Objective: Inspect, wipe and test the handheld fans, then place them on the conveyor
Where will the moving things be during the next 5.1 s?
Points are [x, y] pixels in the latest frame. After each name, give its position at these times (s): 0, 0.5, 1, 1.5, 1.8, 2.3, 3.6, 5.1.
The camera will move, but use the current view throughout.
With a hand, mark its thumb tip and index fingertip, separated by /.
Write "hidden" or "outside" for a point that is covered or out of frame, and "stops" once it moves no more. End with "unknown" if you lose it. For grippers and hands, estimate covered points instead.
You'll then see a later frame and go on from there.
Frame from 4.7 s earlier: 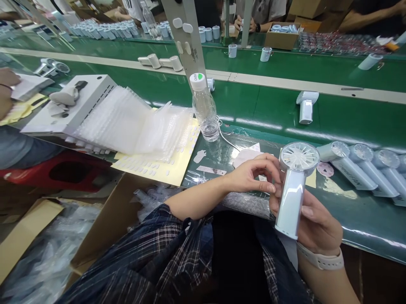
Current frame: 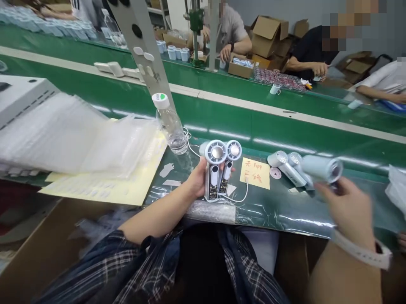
light blue handheld fan: [214, 166] [210, 159] [202, 161] [228, 191] [226, 191] [207, 166] [209, 166] hidden
light blue handheld fan: [229, 164] [222, 155] [221, 159] [242, 198] [238, 197] [227, 169] [221, 155] [276, 195]
white wiping cloth: hidden hidden hidden [249, 171] [239, 164] hidden hidden [217, 166]
white charging cable: [236, 201] [236, 201] [236, 201] [236, 201] [236, 201] [236, 201] [207, 214] [202, 157]
left hand: [203, 155]/[221, 169] [196, 150]/[219, 163] [180, 156]/[213, 171] [225, 170]/[234, 201] [227, 169]/[232, 199] [189, 155]/[214, 181] [189, 148]/[215, 172] unknown

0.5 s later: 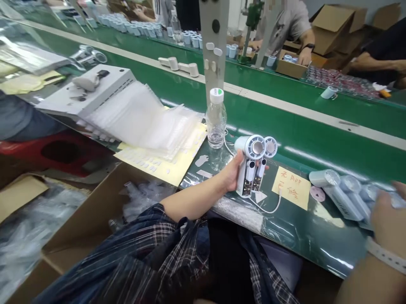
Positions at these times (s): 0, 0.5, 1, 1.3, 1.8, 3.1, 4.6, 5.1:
light blue handheld fan: [250, 161] [243, 161] [260, 198] [257, 197] [248, 168] [246, 167] hidden [267, 205]
light blue handheld fan: [265, 160] [265, 164] [276, 211] [271, 208] [270, 176] [263, 160] [324, 222] [312, 227]
white wiping cloth: hidden hidden [291, 184] [278, 174] hidden hidden [252, 168] [252, 168]
white charging cable: [265, 211] [265, 211] [265, 211] [265, 211] [265, 211] [233, 213] [236, 155] [236, 155]
left hand: [240, 149]/[256, 167] [226, 152]/[250, 174] [262, 175]/[264, 210] [264, 175]/[262, 207] [234, 153]/[249, 184] [231, 145]/[250, 175] unknown

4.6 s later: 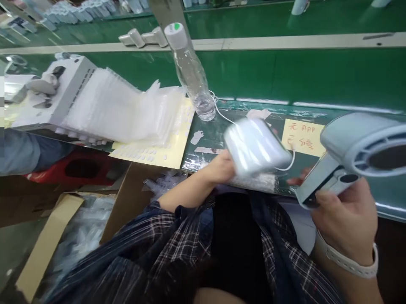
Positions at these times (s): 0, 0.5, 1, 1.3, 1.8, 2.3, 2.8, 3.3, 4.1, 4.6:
light blue handheld fan: hidden [272, 159] [273, 157] [267, 149] [267, 155] [271, 160] [263, 153] [272, 150] [269, 155] [267, 155]
light blue handheld fan: [349, 160] [332, 170] [321, 165] [315, 168] [309, 165] [316, 180] [306, 176] [310, 166] [304, 168] [309, 172]
right hand: [300, 176]/[306, 163] [315, 190]/[313, 175] [306, 185]/[302, 171] [304, 181]/[299, 170] [297, 176]/[294, 169] [302, 191]/[298, 181] [297, 185]/[291, 181] [299, 175]/[293, 171] [312, 171]/[290, 169] [318, 177]/[299, 173]

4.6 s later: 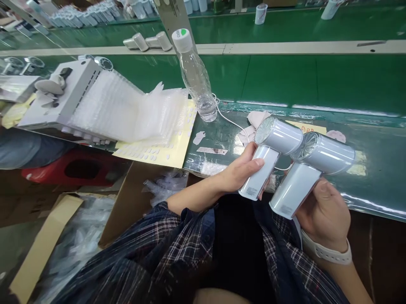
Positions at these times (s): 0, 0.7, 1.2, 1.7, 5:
light blue handheld fan: [268, 155] [266, 148] [283, 152] [275, 175] [243, 124]
light blue handheld fan: [308, 171] [311, 164] [328, 168] [324, 191] [394, 178]
left hand: [268, 160]/[266, 152] [270, 158]/[270, 154] [275, 179]/[270, 147] [269, 189]/[272, 174] [273, 150]/[256, 136]
right hand: [317, 176]/[298, 172] [327, 160]/[299, 163] [322, 165]/[312, 153] [280, 196]/[310, 168] [348, 175]/[352, 164]

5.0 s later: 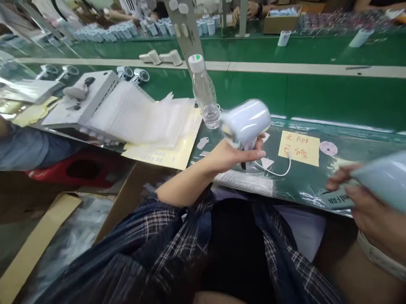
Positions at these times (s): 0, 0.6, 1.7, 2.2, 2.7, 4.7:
light blue handheld fan: [246, 129] [267, 150] [256, 166] [277, 166] [262, 159] [297, 160]
light blue handheld fan: [374, 182] [328, 160] [333, 170] [333, 170] [333, 170] hidden
clear bubble wrap bag: hidden hidden [152, 109] [235, 130] [232, 135] [220, 142]
left hand: [270, 152]/[257, 141] [275, 183]/[272, 142] [151, 105]/[149, 114] [249, 158]/[253, 155] [244, 143]/[249, 141] [248, 153]/[248, 156]
right hand: [337, 179]/[343, 171] [313, 165]/[325, 157] [258, 182]/[254, 176] [282, 182]/[278, 175] [267, 176]/[269, 165] [287, 182]/[294, 177]

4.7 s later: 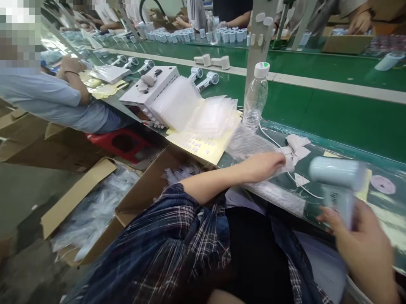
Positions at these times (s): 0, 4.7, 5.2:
left hand: [281, 165]/[280, 168] [179, 109]/[158, 116] [172, 109]/[148, 113]

